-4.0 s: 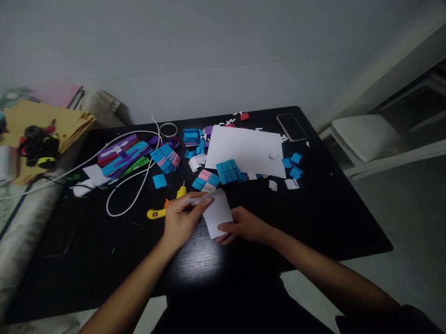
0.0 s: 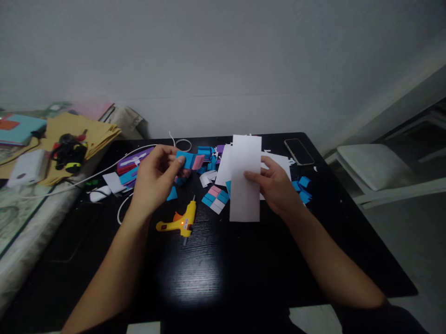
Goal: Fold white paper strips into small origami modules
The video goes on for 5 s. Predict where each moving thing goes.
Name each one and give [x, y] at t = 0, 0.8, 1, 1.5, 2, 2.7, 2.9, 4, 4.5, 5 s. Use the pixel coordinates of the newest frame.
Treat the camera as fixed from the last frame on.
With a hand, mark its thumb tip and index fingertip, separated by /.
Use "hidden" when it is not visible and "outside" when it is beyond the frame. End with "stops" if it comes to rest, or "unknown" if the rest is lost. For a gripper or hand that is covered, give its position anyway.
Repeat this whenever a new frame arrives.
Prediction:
white paper strip: [245, 178] [256, 166] [240, 180] [229, 181] [230, 196] [222, 201] [228, 195] [231, 196] [233, 195] [222, 192]
blue and pink two-square paper module: [190, 161] [239, 232] stops
left hand: [185, 158]/[181, 157] [232, 206]/[234, 205] [222, 176]/[216, 164] [234, 201]/[224, 157] [232, 204]/[234, 174] [225, 180]/[223, 179] [205, 173]/[214, 159] [223, 182]/[226, 176] [210, 180]/[226, 176] [224, 183]/[218, 185]
right hand: [243, 171]/[247, 159] [256, 164]/[262, 150] [240, 177]/[249, 161] [234, 191]/[238, 169] [228, 201]/[226, 173] [229, 202]/[231, 195] [232, 192]/[240, 185] [235, 185]/[230, 174] [234, 187]/[229, 177] [228, 197]/[231, 183]

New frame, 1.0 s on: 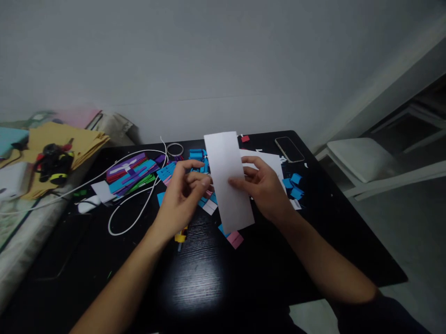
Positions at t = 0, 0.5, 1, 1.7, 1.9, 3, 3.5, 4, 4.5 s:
white paper strip: [229, 182] [218, 184] [220, 198] [212, 203] [217, 197] [220, 198] [223, 197] [211, 195] [210, 189]
left hand: [210, 179]/[204, 167] [225, 202]/[213, 159] [223, 206]/[224, 176] [213, 182]/[213, 181] [192, 177]/[202, 161] [211, 184]/[215, 178] [199, 184]/[214, 178] [213, 185]/[207, 188] [212, 182]/[205, 179]
right hand: [229, 178]/[238, 162] [223, 193]/[226, 170] [218, 204]/[214, 175] [218, 204]/[221, 197] [222, 194]/[230, 186] [224, 186]/[219, 176] [222, 189]/[219, 179] [218, 199]/[221, 185] [224, 190]/[225, 184]

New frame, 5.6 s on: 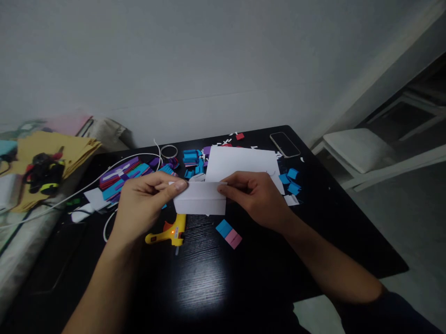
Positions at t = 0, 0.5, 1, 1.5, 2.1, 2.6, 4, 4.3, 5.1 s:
white paper strip: [200, 198] [204, 192] [205, 186] [206, 183] [212, 175] [210, 178] [208, 177] [213, 205] [225, 207]
left hand: [185, 183]/[182, 184] [186, 177]/[188, 183] [190, 180]/[189, 188] [190, 180]/[188, 190] [186, 178]/[190, 162] [187, 181]/[191, 175] [182, 178]/[182, 182] [194, 191]/[194, 193] [190, 190]/[188, 196]
right hand: [216, 188]/[214, 189] [218, 184]/[219, 185] [219, 180]/[221, 180] [221, 176]/[224, 178] [216, 188]/[216, 176] [212, 191]/[213, 181] [209, 192]/[214, 178] [209, 204]/[210, 188] [215, 189]/[218, 190]

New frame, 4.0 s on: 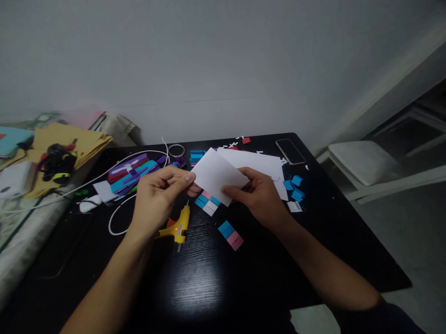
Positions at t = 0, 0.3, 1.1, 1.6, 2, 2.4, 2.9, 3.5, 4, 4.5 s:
white paper strip: [219, 176] [222, 203] [234, 206] [213, 214] [211, 218] [200, 212] [219, 215] [237, 208] [224, 218] [250, 229]
left hand: [195, 176]/[195, 179] [206, 188]/[205, 190] [202, 188]/[199, 193] [212, 192]/[212, 197] [218, 198]/[218, 201] [203, 188]/[203, 192] [214, 194]/[213, 200] [199, 194]/[199, 199] [215, 197]/[213, 207] [201, 192]/[178, 219]
right hand: [220, 190]/[224, 177] [220, 202]/[220, 187] [226, 188]/[227, 189] [220, 193]/[221, 193] [218, 199]/[218, 201] [231, 188]/[233, 191] [217, 198]/[216, 200] [229, 191]/[229, 192] [219, 201]/[220, 203] [246, 205]/[248, 209]

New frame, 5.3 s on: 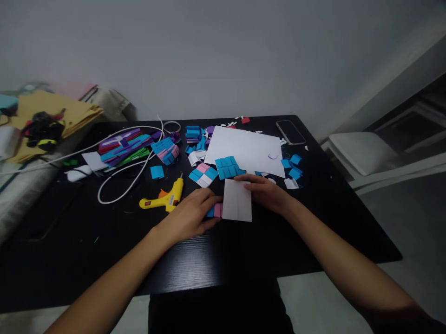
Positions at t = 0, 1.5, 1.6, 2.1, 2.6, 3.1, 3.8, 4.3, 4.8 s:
white paper strip: [237, 200] [219, 219] [221, 217] [225, 213] [223, 212] [224, 211] [224, 216] stops
blue and pink two-square paper module: [214, 211] [222, 204] [222, 203] [224, 199] [223, 199] [224, 198] [224, 201] stops
left hand: [218, 216]/[224, 200] [218, 204]/[221, 195] [217, 204]/[219, 196] [217, 202]/[217, 196] [218, 202]/[215, 194] [216, 200]/[214, 195] [217, 202]/[214, 200] [218, 203]/[223, 200] [217, 213]/[228, 208]
right hand: [243, 185]/[235, 179] [225, 209]/[220, 199] [227, 206]/[224, 198] [229, 203]/[228, 194] [230, 201]/[227, 193] [230, 200]/[227, 192] [229, 202]/[229, 198] [230, 201]/[227, 199] [240, 210]/[229, 207]

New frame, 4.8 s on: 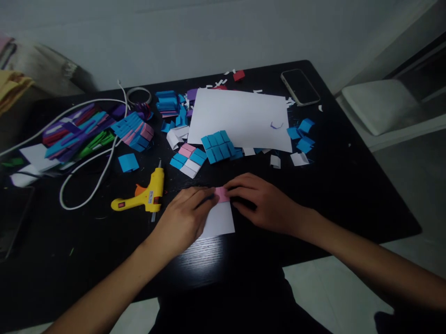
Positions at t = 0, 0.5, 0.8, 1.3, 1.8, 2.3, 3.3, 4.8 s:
white paper strip: [217, 213] [217, 213] [217, 212] [216, 213] [216, 214] [216, 212] [215, 209] [198, 197]
left hand: [207, 207]/[221, 199] [206, 208]/[220, 200] [195, 213]/[218, 200] [196, 221]/[216, 204] [208, 211]/[215, 204] [206, 201]/[212, 193] [207, 200]/[208, 177] [188, 197]/[187, 196]
right hand: [236, 201]/[222, 200] [230, 209]/[224, 198] [236, 206]/[223, 198] [232, 209]/[222, 199] [225, 203]/[219, 203] [225, 198]/[221, 196] [222, 197]/[222, 189] [213, 207]/[210, 187]

